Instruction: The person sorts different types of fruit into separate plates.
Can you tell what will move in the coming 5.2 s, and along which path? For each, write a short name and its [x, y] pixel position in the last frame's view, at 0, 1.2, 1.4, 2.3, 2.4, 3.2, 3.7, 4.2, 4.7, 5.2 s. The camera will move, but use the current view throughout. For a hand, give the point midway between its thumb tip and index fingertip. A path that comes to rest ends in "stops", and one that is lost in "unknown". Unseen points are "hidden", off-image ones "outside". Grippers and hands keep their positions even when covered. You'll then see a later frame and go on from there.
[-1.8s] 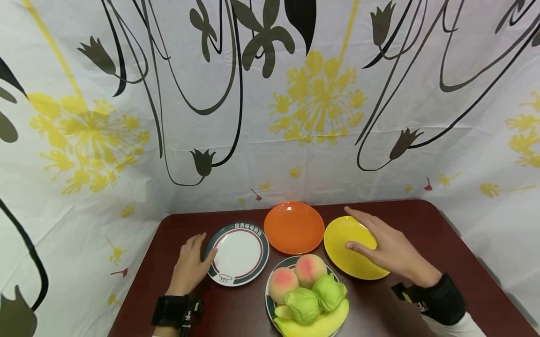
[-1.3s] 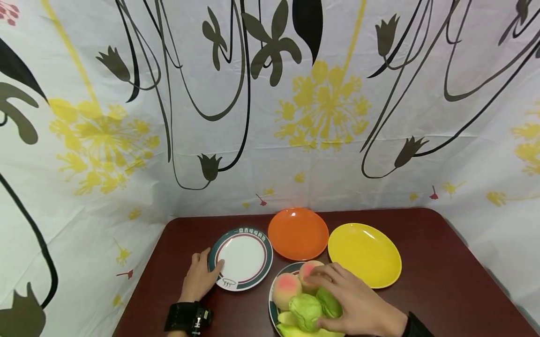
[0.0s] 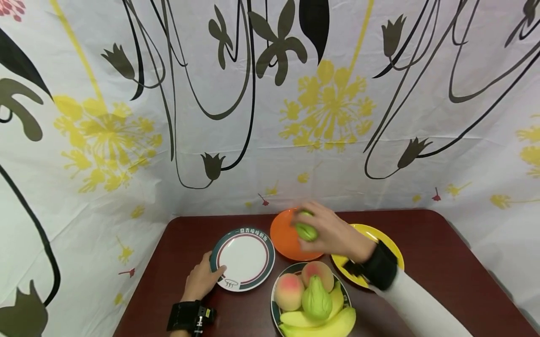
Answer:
green chayote: [306, 227] [229, 253] [230, 252] [232, 244] stops
green chayote: [316, 300] [316, 300] [316, 300] [316, 300] [316, 300] [311, 304] [304, 290] [242, 242] [236, 263] [238, 267]
right hand: [297, 238] [227, 265] [226, 264] [290, 259] [296, 280] [303, 312] [297, 298] [241, 250] [233, 271] [235, 275]

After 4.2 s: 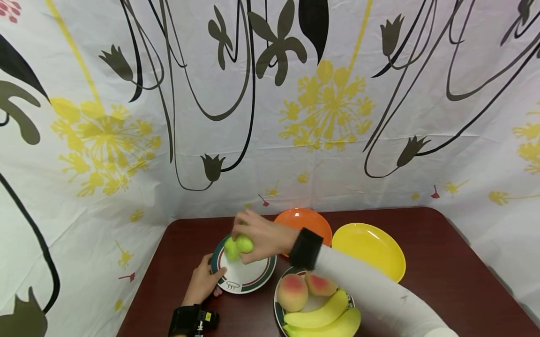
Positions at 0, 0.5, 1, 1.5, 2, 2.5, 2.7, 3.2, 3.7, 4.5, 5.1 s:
green chayote: [245, 243] [238, 264] [239, 269] [240, 268] [244, 262] stops
peach: [321, 283] [321, 283] [321, 283] [321, 283] [321, 283] [321, 283] [321, 283] [321, 283] [321, 283] [330, 283] [319, 211]
left hand: [222, 262] [222, 262] [222, 262] [221, 263] [221, 263] [222, 263] [221, 263] [213, 256] [326, 263] [339, 295] [329, 219]
right hand: [243, 251] [235, 272] [237, 277] [238, 277] [252, 232] [327, 210] [328, 219] [324, 224] stops

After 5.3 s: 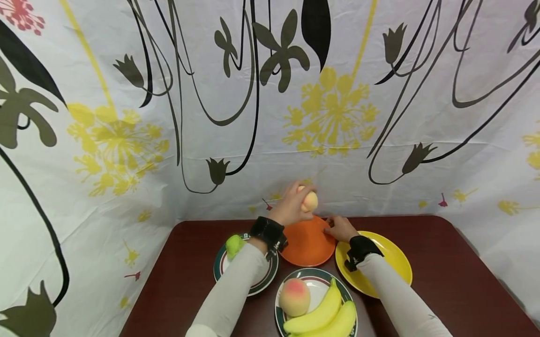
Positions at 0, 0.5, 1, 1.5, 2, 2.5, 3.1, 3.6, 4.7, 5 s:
peach: [307, 199] [297, 227] [296, 227] [291, 227] stops
peach: [294, 297] [294, 297] [294, 297] [294, 297] [294, 297] [299, 296] [302, 286] [321, 218] [320, 239] [320, 237]
left hand: [319, 205] [308, 231] [309, 223] [314, 215] [319, 296] [313, 308] [318, 294] [334, 224] [332, 240] [331, 237]

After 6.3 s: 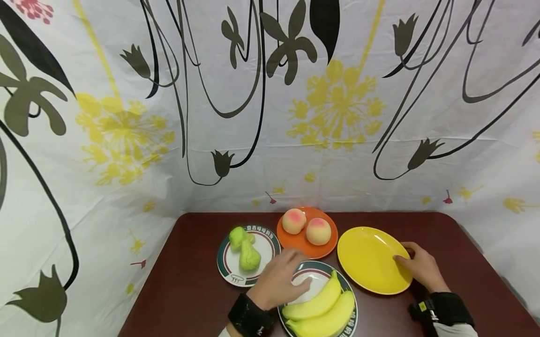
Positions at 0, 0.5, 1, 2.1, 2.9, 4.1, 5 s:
yellow banana: [320, 302] [324, 300] [321, 300] [371, 235] [376, 253] [366, 250] [366, 250]
yellow banana: [330, 321] [330, 321] [330, 321] [330, 321] hidden [327, 307] [321, 303]
left hand: [314, 272] [338, 296] [336, 299] [382, 241] [386, 259] [342, 295] [341, 310]

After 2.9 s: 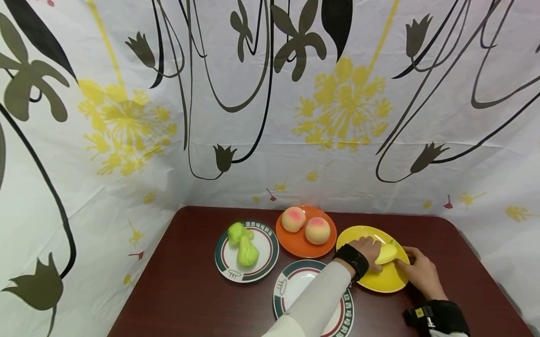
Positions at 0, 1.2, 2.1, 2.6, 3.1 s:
yellow banana: hidden [327, 308] [320, 304] [384, 259] [385, 260]
left hand: [385, 261] [340, 296] [338, 310] [399, 267] [401, 267]

